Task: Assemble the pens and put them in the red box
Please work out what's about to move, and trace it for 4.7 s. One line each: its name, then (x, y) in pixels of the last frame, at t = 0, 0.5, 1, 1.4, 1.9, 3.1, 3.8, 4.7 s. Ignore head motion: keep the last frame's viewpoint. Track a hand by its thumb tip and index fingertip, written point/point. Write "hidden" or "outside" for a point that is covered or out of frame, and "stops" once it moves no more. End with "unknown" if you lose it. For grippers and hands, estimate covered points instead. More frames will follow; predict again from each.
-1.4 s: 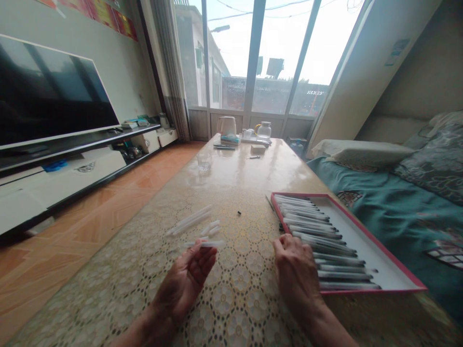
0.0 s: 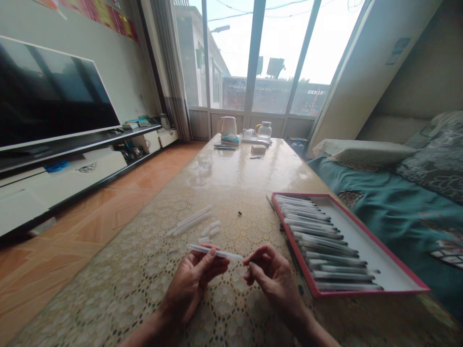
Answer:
right hand: (247, 261)/(250, 263) (245, 266)/(247, 267) (244, 263)/(245, 263) (245, 262)/(245, 265) (248, 259)/(246, 273) (250, 258)/(247, 279) (252, 259)/(247, 278) (245, 267)/(244, 276)

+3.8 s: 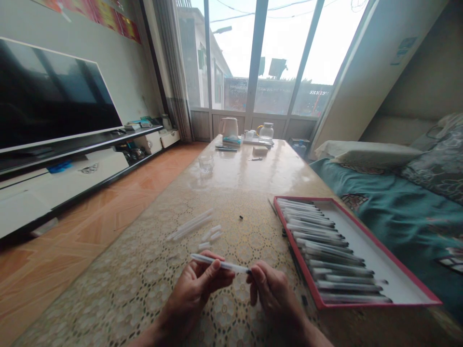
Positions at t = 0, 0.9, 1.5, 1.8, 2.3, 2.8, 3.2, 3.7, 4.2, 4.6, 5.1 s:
translucent white pen barrel: (220, 263) (219, 264) (218, 263) (219, 263) (220, 267) (221, 264) (221, 264) (222, 266) (227, 270) (251, 251) (248, 262)
clear pen cap: (204, 246) (204, 246) (204, 246) (204, 246) (204, 246) (204, 246) (204, 246) (204, 246) (204, 246) (203, 248) (212, 255)
left hand: (222, 261)/(222, 263) (222, 261)/(220, 263) (222, 261)/(220, 263) (222, 261)/(220, 262) (224, 268)/(222, 267) (223, 263)/(220, 263) (223, 263)/(221, 263) (227, 265)/(224, 265) (231, 275)/(232, 268) (204, 252)/(209, 244) (214, 257)/(217, 253)
right hand: (254, 268)/(249, 288) (246, 277)/(246, 286) (245, 273)/(246, 280) (247, 273)/(246, 279) (249, 274)/(255, 296) (250, 274)/(250, 288) (249, 273)/(246, 285) (251, 266)/(248, 292) (245, 279)/(236, 277) (261, 263)/(255, 263) (259, 274)/(254, 274)

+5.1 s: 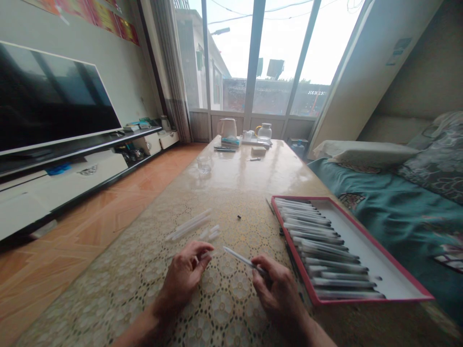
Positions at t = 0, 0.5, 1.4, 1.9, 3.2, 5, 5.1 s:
translucent white pen barrel: (245, 260) (242, 265) (231, 266) (232, 272) (296, 200) hidden hidden
clear pen cap: (210, 254) (214, 257) (214, 260) (216, 267) hidden hidden hidden
translucent white pen barrel: (191, 228) (191, 228) (191, 228) (191, 228) (191, 228) (204, 250) (205, 253)
left hand: (212, 255)/(215, 252) (216, 258)/(218, 254) (217, 264)/(217, 258) (221, 268)/(222, 266) (197, 241)/(196, 235) (200, 251)/(199, 249) (203, 252)/(201, 251)
right hand: (255, 272)/(251, 272) (260, 278)/(252, 276) (250, 276)/(248, 278) (247, 281)/(249, 294) (306, 199)/(302, 201) unknown

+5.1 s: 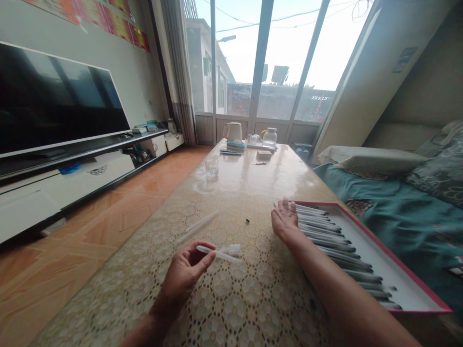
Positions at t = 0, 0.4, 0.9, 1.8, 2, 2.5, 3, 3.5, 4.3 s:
translucent white pen barrel: (219, 254) (224, 268) (205, 252) (230, 268) (219, 255) (219, 257) (219, 257) (224, 260) (225, 260)
thin black ink refill: (276, 207) (269, 217) (255, 259) (258, 278) (249, 257) hidden hidden hidden hidden
small black pen end plug: (247, 221) (247, 221) (247, 221) (247, 221) (247, 221) (247, 221) (250, 238) (253, 266) (253, 265)
left hand: (218, 254)/(215, 252) (220, 252)/(219, 259) (206, 250)/(208, 252) (232, 265)/(233, 264) (220, 257)/(220, 254) (223, 256)/(222, 255) (222, 256)/(221, 254) (227, 260)/(227, 258) (228, 261)/(230, 259)

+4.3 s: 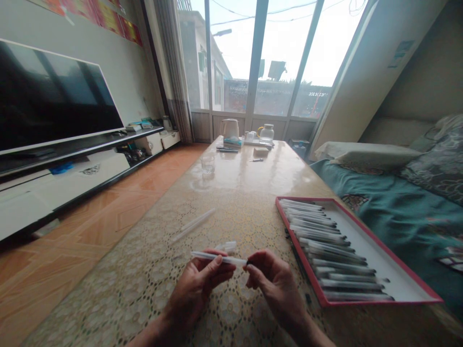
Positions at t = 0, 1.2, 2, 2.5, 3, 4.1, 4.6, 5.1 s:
translucent white pen barrel: (219, 258) (221, 260) (222, 262) (225, 265) (225, 267) (245, 253) (241, 256) (241, 267)
small black pen end plug: (247, 262) (251, 266) (251, 268) (254, 272) hidden hidden hidden hidden
clear pen cap: (219, 249) (219, 249) (219, 249) (219, 249) (219, 249) (218, 250) (221, 255) (226, 263)
left hand: (223, 259)/(225, 257) (226, 260)/(227, 260) (227, 262)/(229, 260) (231, 268)/(233, 264) (233, 273)/(235, 267) (217, 252)/(216, 250) (220, 256)/(220, 255) (227, 265)/(225, 266)
right hand: (245, 266)/(248, 268) (252, 267)/(250, 284) (252, 267)/(249, 280) (255, 262)/(253, 285) (250, 273)/(246, 282) (267, 263)/(260, 262) (266, 264)/(259, 267) (259, 275)/(256, 277)

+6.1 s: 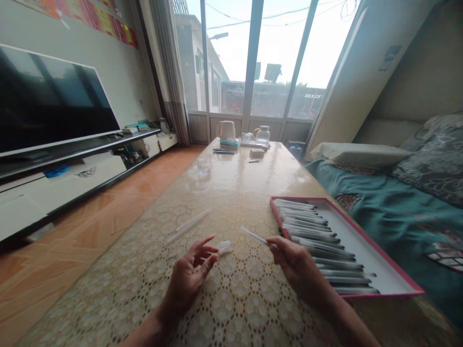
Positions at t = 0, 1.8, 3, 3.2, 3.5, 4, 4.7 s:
thin black ink refill: hidden (265, 255) (267, 250) (271, 246) (270, 247) (250, 274) (250, 259)
translucent white pen barrel: (181, 233) hidden (173, 209) (186, 214) (223, 245) (204, 263) (218, 262)
translucent white pen barrel: (194, 221) (194, 221) (183, 201) (192, 204) (242, 252) (249, 299) (249, 299)
left hand: (216, 257)/(217, 241) (183, 235)/(187, 233) (181, 195)/(179, 191) (194, 201)/(192, 198) (236, 235)/(227, 240) (204, 256)/(206, 260) (219, 263)/(223, 260)
right hand: (273, 249)/(267, 250) (277, 267)/(270, 261) (274, 261)/(271, 264) (279, 257)/(276, 259) (279, 259)/(276, 259) (261, 283)/(259, 287) (281, 259)/(277, 280)

